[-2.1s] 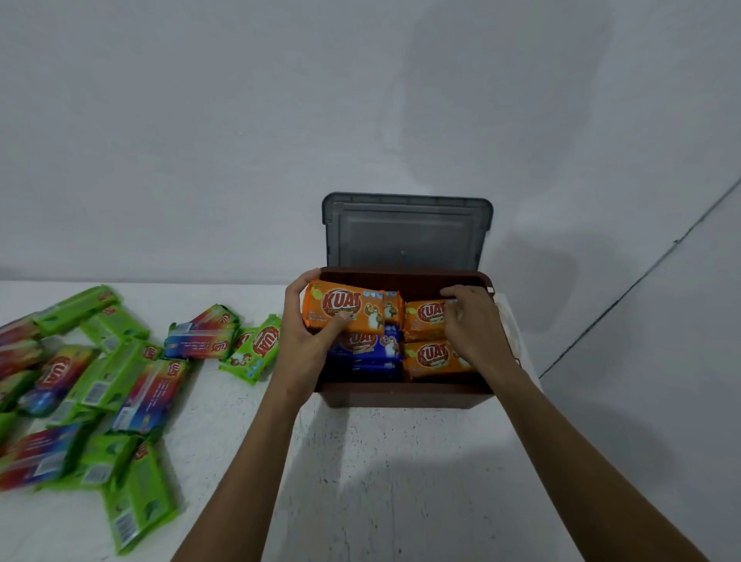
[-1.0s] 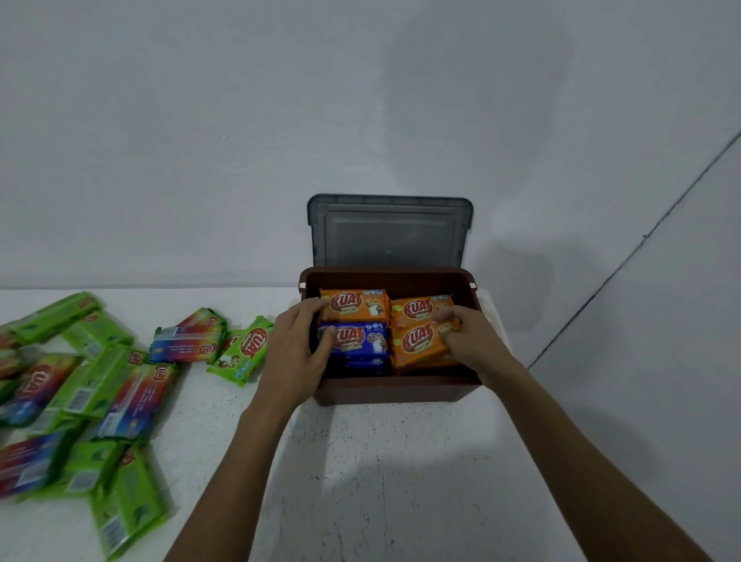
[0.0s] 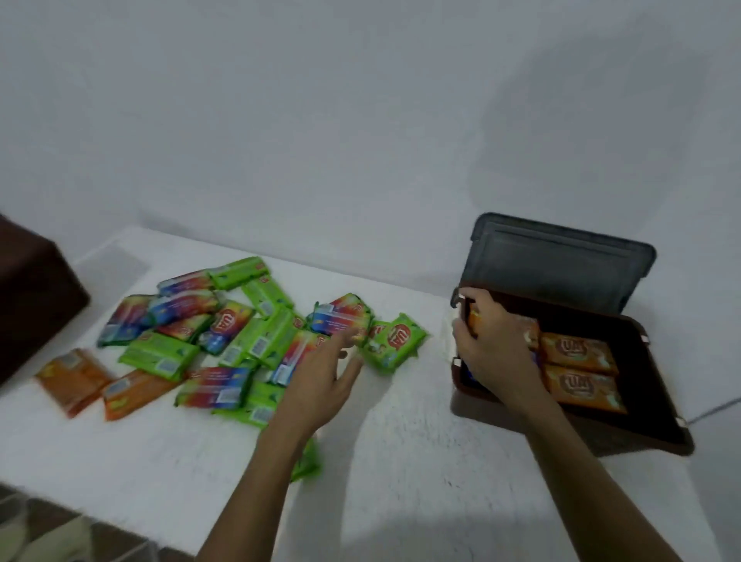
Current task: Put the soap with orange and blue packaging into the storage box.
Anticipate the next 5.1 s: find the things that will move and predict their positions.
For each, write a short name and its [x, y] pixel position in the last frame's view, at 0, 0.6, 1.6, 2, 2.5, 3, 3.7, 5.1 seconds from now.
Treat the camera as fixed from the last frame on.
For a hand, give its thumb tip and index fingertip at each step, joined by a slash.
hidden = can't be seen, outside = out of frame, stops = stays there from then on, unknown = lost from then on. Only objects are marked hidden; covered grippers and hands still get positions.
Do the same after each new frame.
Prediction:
orange soap packet: [73, 381] [25, 366] outside [92, 360] [260, 324] [474, 327] [502, 323] [568, 379]
orange soap packet: [139, 392] [87, 383] [118, 362] [204, 333] [382, 304] [576, 329] [574, 343] [572, 344]
left hand: [364, 355]/[361, 333] [79, 380]/[69, 369] [51, 384]/[50, 362] [108, 359]/[112, 341] [274, 337]/[261, 297] [466, 327]/[453, 308] [491, 313]/[477, 290] [486, 339]/[481, 323]
right hand: [457, 320]/[460, 293] [125, 379]/[116, 351] [153, 363]/[134, 338] [237, 326]/[210, 311] [412, 306]/[387, 289] [610, 326]/[590, 310] [594, 345]/[586, 329] [605, 370]/[604, 356]

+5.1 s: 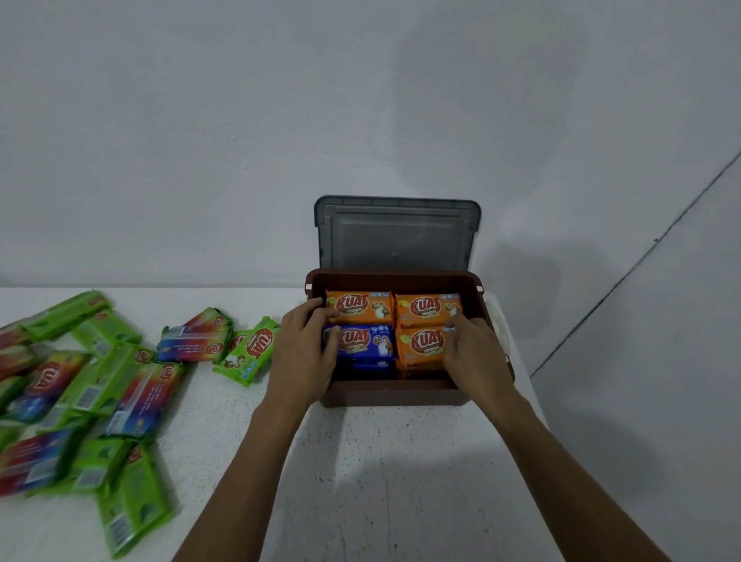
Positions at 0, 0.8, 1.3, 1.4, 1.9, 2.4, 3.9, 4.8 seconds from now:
small brown storage box: [396, 342] [396, 342] [396, 342] [396, 342] [396, 342] [396, 342] [401, 357] [419, 305]
small gray box lid: [396, 235] [396, 235] [395, 235] [395, 235] [409, 251] [403, 325] [401, 326] [419, 273]
left hand: [335, 327]/[332, 311] [310, 243]/[301, 249] [308, 233]/[324, 259] [311, 230]/[325, 258] [313, 238]/[319, 245] [315, 308]/[307, 287] [343, 330]/[304, 302] [365, 277]/[340, 257]
right hand: [448, 330]/[450, 315] [475, 238]/[473, 249] [474, 229]/[462, 258] [478, 226]/[462, 255] [496, 235]/[486, 248] [487, 316]/[481, 297] [485, 323]/[493, 300] [494, 276]/[502, 259]

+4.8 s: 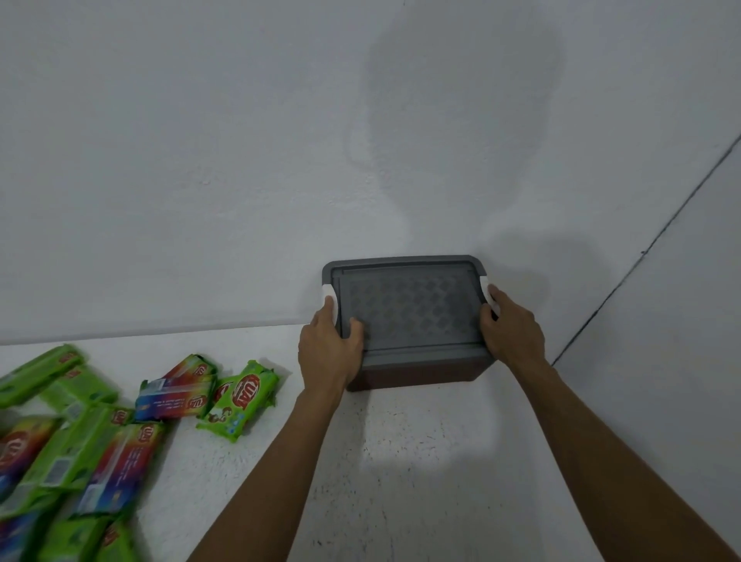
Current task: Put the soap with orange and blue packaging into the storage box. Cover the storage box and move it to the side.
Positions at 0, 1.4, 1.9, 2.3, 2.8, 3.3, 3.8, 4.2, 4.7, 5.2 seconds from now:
small brown storage box: [412, 342] hidden hidden hidden hidden [418, 365] stops
large brown storage box: hidden outside outside outside outside outside [208, 497] [321, 541] stops
large gray box lid: hidden outside outside outside outside outside [136, 508] [293, 556] [307, 551] outside
left hand: [354, 315]/[326, 295] outside outside unknown
right hand: [486, 304]/[493, 285] outside outside outside outside outside [269, 438]/[294, 421] [409, 515]/[426, 490] [460, 530]/[438, 553] [438, 537]/[439, 523]

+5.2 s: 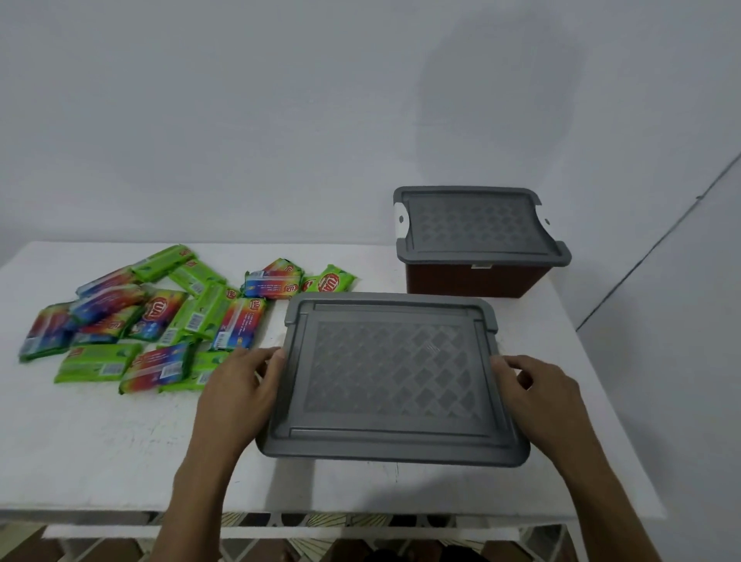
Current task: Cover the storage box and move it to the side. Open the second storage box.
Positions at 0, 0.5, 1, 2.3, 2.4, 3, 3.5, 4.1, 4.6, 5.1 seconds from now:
large brown storage box: [391, 394] [391, 394] [391, 394] [391, 394] [391, 394] [388, 385] [434, 358] [439, 355] stops
large gray box lid: [391, 374] [393, 357] [397, 286] [441, 267] [443, 267] [442, 253] stops
green soap packet: [331, 282] [331, 282] [331, 282] [331, 282] [331, 282] [331, 282] [331, 282] [331, 282] [331, 282] [313, 299]
left hand: [281, 349]/[283, 350] [274, 327]/[278, 370] [221, 247]/[267, 249] [390, 273]/[380, 245] [383, 273]/[373, 247] [333, 363]/[297, 310] [375, 336]/[340, 286] [371, 326]/[344, 285] [278, 326]/[274, 306] [254, 324]/[232, 299]
right hand: [497, 356]/[494, 358] [529, 343]/[509, 343] [558, 239]/[512, 247] [504, 280]/[511, 260] [507, 280]/[515, 261] [451, 358]/[489, 312] [493, 336]/[527, 294] [500, 332]/[528, 296] [361, 297]/[368, 273] [315, 319]/[303, 285]

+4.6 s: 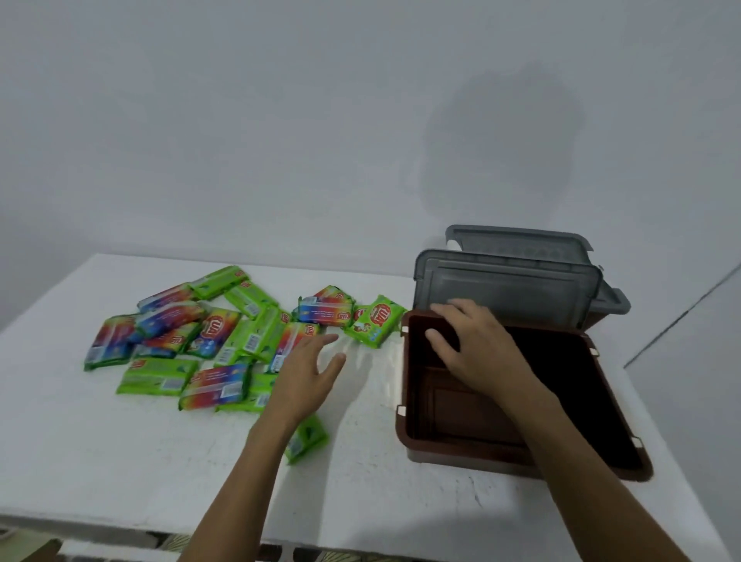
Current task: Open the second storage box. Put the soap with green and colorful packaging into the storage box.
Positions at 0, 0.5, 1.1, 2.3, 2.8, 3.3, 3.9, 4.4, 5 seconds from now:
green soap packet: [376, 321] [361, 327] [358, 310] [468, 364] [450, 378] [442, 382] stops
rainbow soap packet: [294, 345] [299, 341] [295, 335] [404, 322] [406, 324] [406, 324] [445, 330] [452, 404] [445, 423]
left hand: [343, 353]/[337, 334] [310, 348]/[288, 322] [308, 344]/[282, 301] [400, 333]/[384, 305] [402, 334]/[385, 306] [403, 333]/[389, 303] [443, 337]/[432, 306] [420, 350]/[420, 333] [416, 350]/[420, 338]
right hand: [431, 332]/[435, 308] [369, 348]/[356, 314] [356, 324]/[352, 291] [482, 353]/[486, 340] [469, 375]/[458, 361] [475, 369]/[466, 364] [469, 337]/[465, 313] [469, 408]/[458, 384] [479, 413]/[466, 388]

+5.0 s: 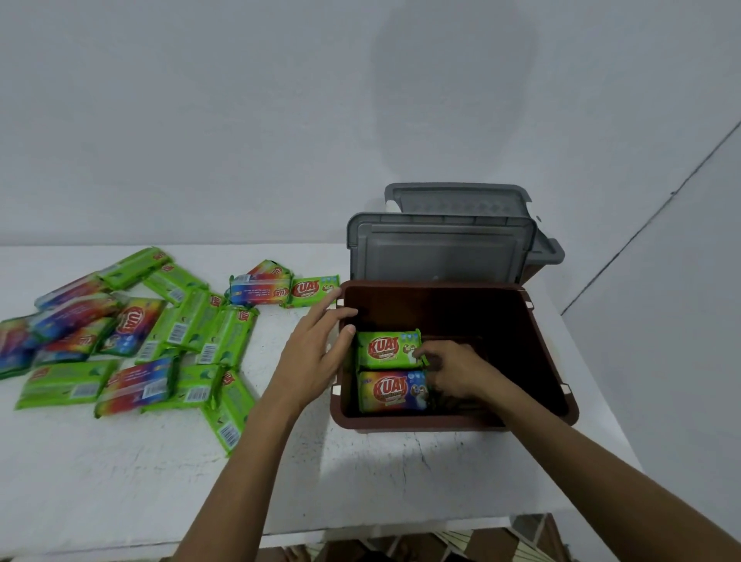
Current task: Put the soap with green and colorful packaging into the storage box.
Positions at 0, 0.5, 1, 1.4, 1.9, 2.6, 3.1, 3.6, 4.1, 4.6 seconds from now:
green soap packet: [314, 290] [314, 290] [305, 288] [302, 289] [281, 262] [382, 278] [391, 337] [391, 343] stops
rainbow soap packet: [259, 290] [259, 290] [262, 289] [268, 289] [241, 277] [284, 266] [333, 292] [337, 299] [367, 305] [406, 353]
left hand: [351, 325]/[357, 311] [293, 326]/[297, 307] [257, 298]/[253, 269] [260, 301]/[264, 265] [244, 295]/[221, 257] [302, 286]/[267, 239] [345, 309]/[304, 259] [349, 317]/[310, 272] [377, 331]/[345, 285] [364, 324]/[352, 288]
right hand: [424, 378]/[411, 354] [357, 286]/[352, 263] [305, 286]/[301, 270] [311, 307]/[309, 279] [294, 280]/[282, 246] [389, 308]/[387, 261] [394, 357]/[390, 319] [397, 357]/[394, 322] [393, 310]/[388, 281] [423, 354]/[411, 328]

